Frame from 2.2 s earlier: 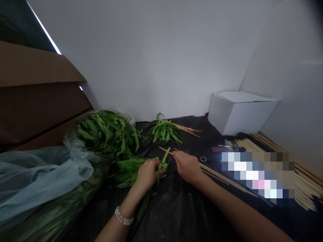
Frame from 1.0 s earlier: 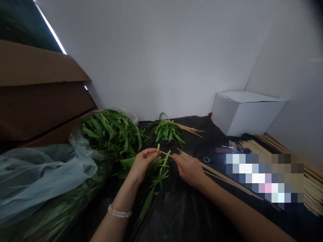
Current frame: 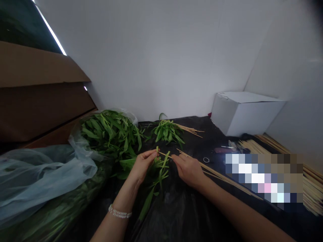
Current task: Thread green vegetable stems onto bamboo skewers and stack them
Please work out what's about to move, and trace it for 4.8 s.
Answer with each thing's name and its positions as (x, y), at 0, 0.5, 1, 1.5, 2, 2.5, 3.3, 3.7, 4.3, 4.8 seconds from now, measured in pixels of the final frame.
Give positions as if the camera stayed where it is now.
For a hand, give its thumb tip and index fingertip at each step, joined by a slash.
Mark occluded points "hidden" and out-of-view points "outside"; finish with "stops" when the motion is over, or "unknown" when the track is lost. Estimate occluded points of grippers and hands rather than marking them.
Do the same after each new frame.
leafy green stem: (156, 153) (158, 156) (157, 156) (163, 160) (163, 162) (163, 161) hidden hidden hidden hidden
left hand: (159, 153)/(159, 150) (161, 156)/(161, 153) (159, 157)/(158, 156) (161, 156)/(161, 156) (164, 166)/(165, 168) (158, 158)/(158, 155) (159, 153)/(158, 151) (160, 155)/(157, 152) (158, 153)/(159, 153) (162, 158)/(161, 159)

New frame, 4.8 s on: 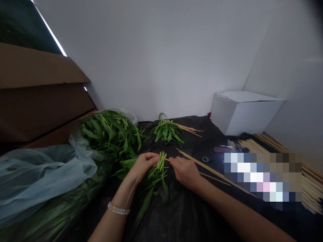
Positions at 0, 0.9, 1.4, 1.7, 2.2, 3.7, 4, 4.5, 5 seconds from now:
leafy green stem: hidden (143, 165) (142, 152) (147, 149) (154, 151) (157, 152) (157, 153) (156, 155) (158, 157)
left hand: (161, 157)/(160, 158) (165, 174)/(162, 174) (138, 143)/(136, 143) (146, 145)/(146, 143) (156, 150)/(156, 147) (159, 152)/(157, 146) (159, 154)/(158, 153) (159, 157)/(159, 157) (161, 159)/(160, 158)
right hand: (174, 163)/(169, 160) (171, 167)/(171, 168) (171, 167)/(170, 167) (172, 163)/(169, 162) (173, 159)/(171, 159) (174, 160)/(171, 159) (173, 161)/(171, 160) (173, 163)/(170, 161) (172, 163)/(169, 162)

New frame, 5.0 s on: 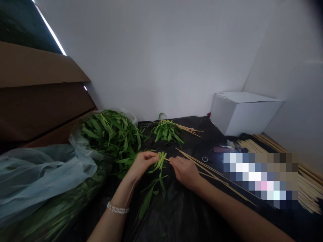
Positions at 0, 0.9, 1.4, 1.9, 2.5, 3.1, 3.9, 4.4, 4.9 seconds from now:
bamboo skewer with green stems: (166, 159) (159, 183) (160, 172) (166, 156) stops
leafy green stem: hidden (150, 160) (151, 152) (153, 151) stops
left hand: (161, 159)/(160, 158) (161, 168)/(161, 167) (154, 152)/(154, 151) (155, 151)/(155, 149) stops
right hand: (172, 163)/(169, 162) (165, 188)/(168, 187) (167, 176)/(166, 176) (173, 160)/(170, 159) stops

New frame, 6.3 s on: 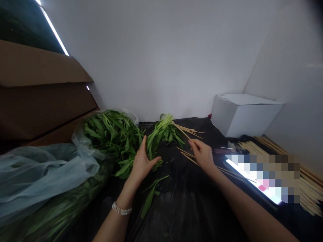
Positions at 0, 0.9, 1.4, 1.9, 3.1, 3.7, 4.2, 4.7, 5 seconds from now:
bamboo skewer: hidden hidden hidden hidden (194, 166) (179, 166) (165, 184) (176, 186) (190, 185)
green stem with long leaves: (150, 197) (150, 197) (150, 197) (150, 197) (150, 197) (148, 176) (150, 178) (157, 185) (159, 179)
left hand: (159, 156)/(145, 136) (159, 162)/(159, 153) (159, 162)/(159, 154) (159, 162)/(160, 156) (167, 176)/(163, 174) (165, 160)/(164, 159) (159, 155)/(159, 154) (172, 167)/(172, 168) (170, 166)/(170, 166)
right hand: (190, 142)/(188, 143) (190, 128)/(189, 131) (181, 124)/(183, 123) (183, 124)/(182, 124) (177, 164)/(174, 158) (169, 181)/(163, 173) (166, 198)/(154, 193) (173, 159)/(171, 160) (183, 151)/(182, 153)

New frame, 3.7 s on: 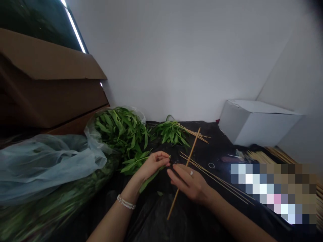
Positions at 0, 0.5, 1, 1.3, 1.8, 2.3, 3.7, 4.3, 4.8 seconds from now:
bamboo skewer: (185, 168) (170, 185) (180, 188) (195, 188) (202, 186) (205, 188) stops
green stem with long leaves: (153, 175) (155, 176) (162, 184) (164, 178) (162, 166) (156, 171) (169, 190) stops
leafy green stem: hidden hidden hidden hidden hidden hidden hidden (158, 151) (161, 158)
left hand: (171, 160)/(169, 159) (165, 155)/(165, 154) (178, 169)/(177, 169) (176, 167)/(176, 167) (167, 155)/(167, 152) (165, 155)/(165, 157) (164, 168)/(164, 165) (157, 149)/(159, 147) (166, 162)/(166, 158)
right hand: (174, 182)/(169, 173) (170, 198)/(158, 191) (179, 161)/(176, 162) (189, 153)/(188, 155) (181, 161)/(174, 163) stops

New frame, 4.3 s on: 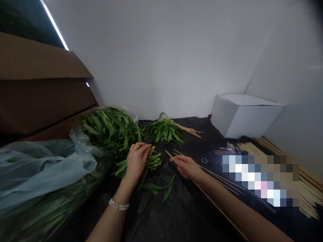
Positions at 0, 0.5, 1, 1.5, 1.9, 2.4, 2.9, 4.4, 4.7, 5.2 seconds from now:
bamboo skewer: (197, 184) (197, 184) (196, 185) (194, 187) (194, 188) (194, 188) (194, 189) (194, 192) (194, 192) (183, 204)
leafy green stem: (150, 151) (154, 157) (155, 150) (158, 151) (158, 151) (159, 152) (160, 152) (163, 155) (167, 160) (154, 188)
left hand: (150, 148)/(152, 146) (159, 160)/(159, 156) (157, 151)/(158, 149) (159, 152)/(159, 150) (160, 154)/(160, 151) (161, 155)/(161, 152) (161, 154)/(161, 152) (164, 158)/(164, 155) (167, 160)/(169, 158) (160, 160)/(161, 159)
right hand: (174, 159)/(170, 161) (174, 159)/(170, 161) (173, 159)/(168, 160) (170, 165)/(165, 165) (170, 165)/(165, 165) (170, 165)/(165, 165) (170, 165)/(165, 165) (169, 167)/(165, 166) (169, 165)/(167, 166) (169, 204)/(162, 200)

